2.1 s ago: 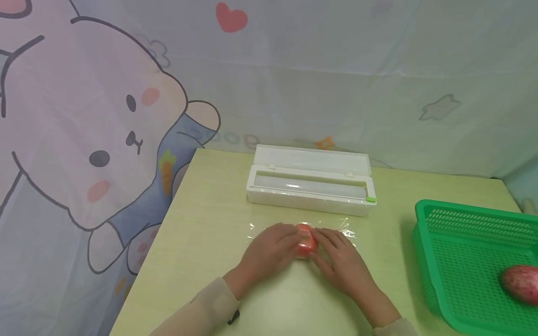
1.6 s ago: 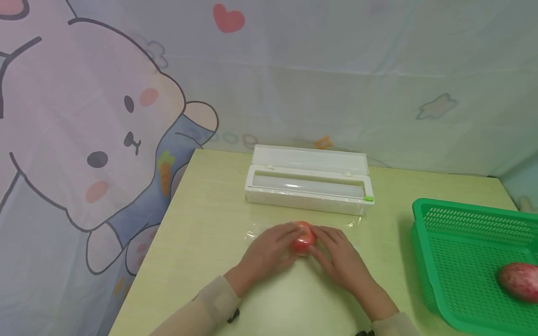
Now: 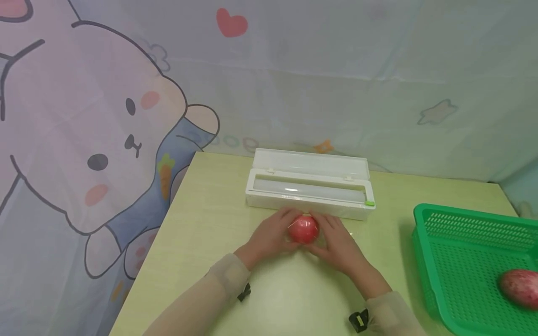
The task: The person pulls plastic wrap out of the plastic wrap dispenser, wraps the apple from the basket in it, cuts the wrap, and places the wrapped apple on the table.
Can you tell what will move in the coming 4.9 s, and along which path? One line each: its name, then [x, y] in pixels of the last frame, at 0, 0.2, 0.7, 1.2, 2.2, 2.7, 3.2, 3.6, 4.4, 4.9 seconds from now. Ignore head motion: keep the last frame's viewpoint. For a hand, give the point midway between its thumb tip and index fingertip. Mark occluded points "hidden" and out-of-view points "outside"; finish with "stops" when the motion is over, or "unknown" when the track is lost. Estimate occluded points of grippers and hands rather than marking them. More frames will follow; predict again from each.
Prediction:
red apple: [303, 230] [304, 227] [304, 222] [307, 220] [308, 217] [308, 216] [306, 212] [307, 209] [307, 204] [311, 200]
clear plastic wrap sheet: [303, 217] [304, 216] [304, 213] [307, 212] [308, 210] [308, 209] [307, 206] [307, 203] [307, 201] [311, 198]
left hand: [308, 224] [308, 221] [307, 214] [305, 214] [311, 212] [311, 211] [310, 207] [310, 204] [308, 198] [303, 199]
right hand: [311, 224] [312, 222] [311, 217] [312, 214] [314, 210] [321, 211] [318, 211] [314, 207] [313, 202] [313, 197]

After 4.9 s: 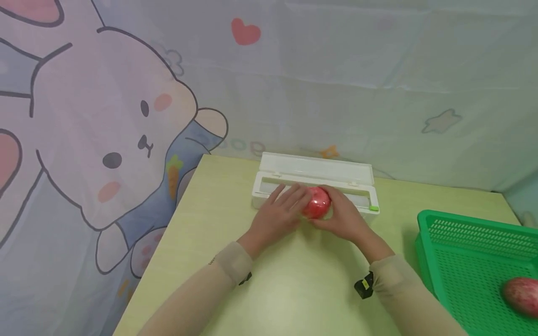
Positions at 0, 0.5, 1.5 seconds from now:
red apple: [316, 203] [318, 197] [321, 186]
clear plastic wrap sheet: [316, 201] [317, 197] [320, 189]
left hand: [309, 202] [315, 192] [315, 181]
right hand: [318, 200] [318, 196] [321, 186]

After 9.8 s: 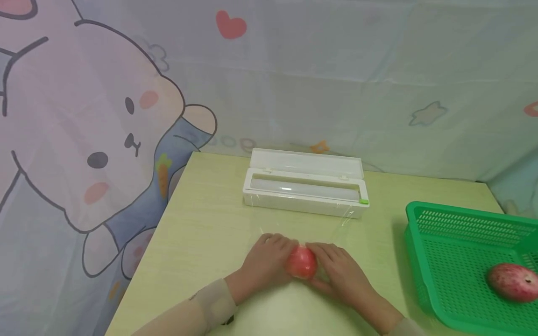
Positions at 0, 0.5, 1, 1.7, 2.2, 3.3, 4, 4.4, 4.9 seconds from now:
red apple: [302, 262] [301, 253] [302, 246] [302, 237] [302, 234] [303, 223] [308, 219] [309, 218] [314, 204]
clear plastic wrap sheet: [303, 231] [303, 228] [303, 225] [303, 221] [303, 220] [303, 216] [307, 215] [309, 213] [312, 203]
left hand: [301, 252] [301, 245] [304, 238] [305, 224] [303, 217] [298, 221] [303, 214] [307, 212] [311, 200]
right hand: [311, 254] [312, 247] [311, 240] [310, 234] [308, 229] [307, 218] [310, 213] [312, 213] [321, 201]

